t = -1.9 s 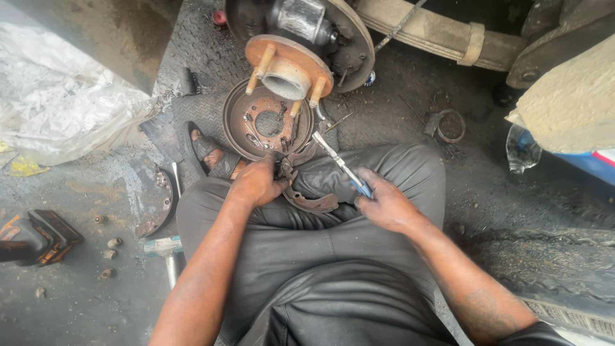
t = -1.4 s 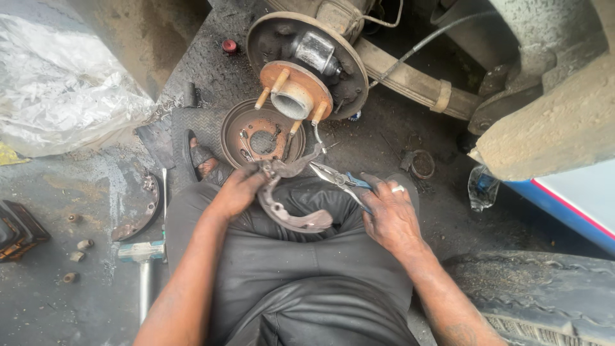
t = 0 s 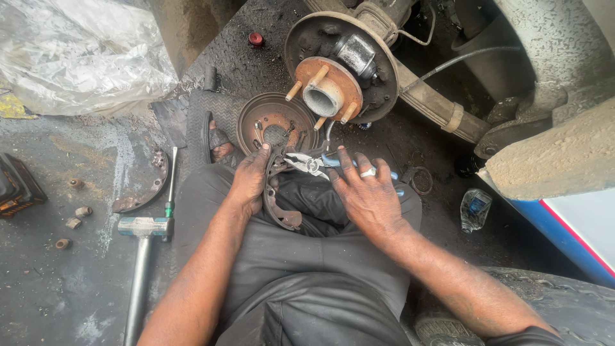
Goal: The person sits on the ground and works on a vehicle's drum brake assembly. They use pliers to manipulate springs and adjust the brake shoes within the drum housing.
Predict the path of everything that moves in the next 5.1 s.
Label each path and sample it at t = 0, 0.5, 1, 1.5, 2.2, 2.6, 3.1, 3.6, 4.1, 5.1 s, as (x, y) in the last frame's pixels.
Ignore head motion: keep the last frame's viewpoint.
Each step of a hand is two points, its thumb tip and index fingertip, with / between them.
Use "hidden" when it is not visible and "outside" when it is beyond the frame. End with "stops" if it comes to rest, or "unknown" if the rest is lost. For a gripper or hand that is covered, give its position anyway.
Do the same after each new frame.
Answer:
blue-handled pliers: (329, 168) (319, 172) (312, 177) (308, 178) (321, 178) (320, 183) (313, 182) (314, 183) (315, 185) (314, 216)
right hand: (345, 188)/(333, 169) (330, 192)/(335, 176) (323, 201)/(328, 189) (330, 210)/(329, 197) (337, 209)/(324, 179) (340, 223)/(322, 186) (330, 222)/(318, 186) (332, 215)/(318, 188) (336, 214)/(323, 188) (322, 247)/(305, 215)

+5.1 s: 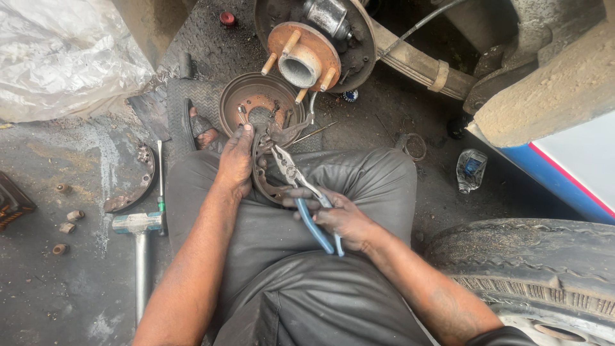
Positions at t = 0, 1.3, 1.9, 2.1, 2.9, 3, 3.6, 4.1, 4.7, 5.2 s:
blue-handled pliers: (304, 192) (280, 182) (279, 181) (280, 182) (287, 182) (286, 182) (290, 182) (291, 184) (297, 187) (314, 161)
right hand: (315, 221)/(295, 193) (290, 186)/(271, 188) (287, 185)/(267, 191) (288, 185)/(272, 192) (293, 185)/(280, 193) (294, 185)/(280, 194) (297, 187)/(286, 192) (296, 189)/(285, 195) (304, 196)/(292, 197) (326, 182)/(308, 157)

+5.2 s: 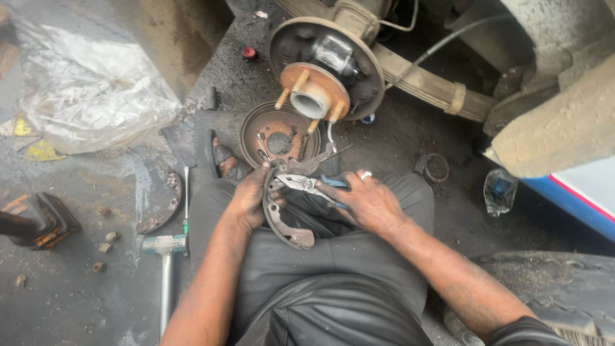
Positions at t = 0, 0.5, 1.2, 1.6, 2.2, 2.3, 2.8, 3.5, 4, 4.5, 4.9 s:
blue-handled pliers: (322, 188) (331, 176) (323, 174) (303, 172) (310, 166) (305, 171) (305, 175) (313, 156) (309, 170) (303, 188) (305, 172)
curved brake shoe with lever: (273, 210) (275, 210) (272, 197) (271, 198) (270, 197) (268, 197) (269, 198) stops
left hand: (266, 161)/(280, 164) (264, 165)/(278, 162) (255, 154)/(270, 159) (248, 156)/(267, 159) stops
right hand: (335, 209)/(316, 184) (354, 185)/(321, 174) (337, 191)/(330, 162) (313, 198)/(299, 170) (316, 191)/(306, 163) (313, 197)/(300, 170) (313, 199)/(304, 172) (316, 190)/(309, 162) (315, 198)/(307, 168) (315, 208)/(297, 183) (314, 199)/(299, 172)

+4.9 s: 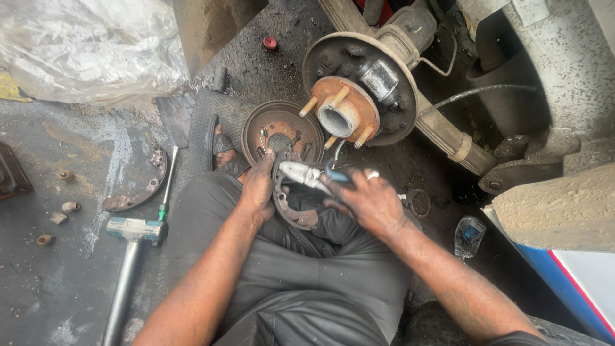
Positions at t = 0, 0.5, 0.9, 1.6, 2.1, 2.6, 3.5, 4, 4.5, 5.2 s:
blue-handled pliers: (325, 180) (327, 178) (332, 170) (328, 184) (330, 175) (328, 181) (333, 192) (351, 223) (364, 219) (353, 206)
curved brake shoe with lever: (282, 197) (280, 198) (279, 197) (280, 197) (281, 198) (280, 198) (280, 196) (293, 178) (297, 166) (281, 157)
left hand: (268, 150)/(287, 157) (267, 151)/(284, 157) (267, 150)/(284, 157) (268, 151)/(286, 157) (268, 152)/(286, 156) (268, 153)/(285, 159) (269, 152)/(286, 159) (281, 151)/(299, 163) (291, 145)/(288, 158) (265, 127)/(282, 142)
right hand: (327, 208)/(319, 179) (327, 208)/(323, 179) (332, 202)/(329, 172) (329, 207)/(325, 178) (329, 205)/(328, 175) (326, 209)/(328, 179) (332, 212)/(339, 201) (363, 238)/(344, 237) (373, 236)/(360, 226) (356, 223)/(349, 220)

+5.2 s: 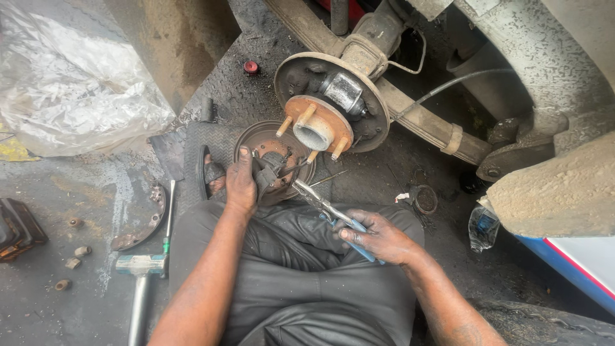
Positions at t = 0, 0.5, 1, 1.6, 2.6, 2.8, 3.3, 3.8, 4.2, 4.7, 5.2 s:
blue-handled pliers: (336, 216) (331, 203) (329, 203) (338, 221) (322, 217) (321, 216) (321, 221) (324, 226) (335, 235) (345, 227) (317, 192)
curved brake shoe with lever: (263, 177) (267, 173) (276, 174) (284, 182) (286, 172) (285, 173) (286, 172) (285, 172) (285, 166) (281, 173) (278, 177)
left hand: (241, 151)/(263, 162) (229, 140)/(253, 160) (254, 152)/(266, 161) (296, 176)/(291, 167) (291, 177)/(280, 150) (291, 177)/(280, 150) (290, 178)/(283, 148) (288, 179)/(285, 148) (288, 175)/(283, 146) (288, 173)/(285, 154) (290, 169)/(283, 168)
right hand: (340, 233)/(335, 230) (336, 217)/(328, 212) (337, 216)/(329, 215) (345, 243)/(339, 235) (330, 236)/(334, 221) (330, 236)/(332, 218) (338, 237)/(332, 210) (331, 244)/(334, 229) (370, 250)/(352, 223) (352, 244)/(353, 225) (336, 199)/(326, 186)

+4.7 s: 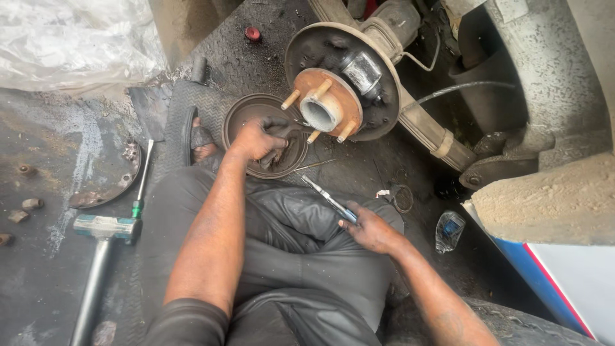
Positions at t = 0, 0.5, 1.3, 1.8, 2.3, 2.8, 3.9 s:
blue-handled pliers: (336, 206) (310, 168) (311, 165) (297, 170) (304, 173) (347, 176) (345, 170)
left hand: (283, 145)/(281, 125) (286, 141)/(277, 140) (289, 139)/(277, 144) (289, 136)/(278, 142) (289, 134)/(278, 141) (273, 110)/(274, 130) (287, 141)/(285, 146)
right hand: (340, 224)/(342, 206) (327, 179)/(318, 165) (328, 172)/(310, 157) (315, 175)/(303, 161) (312, 183)/(306, 173) (352, 188)/(351, 175) (279, 171)/(277, 163)

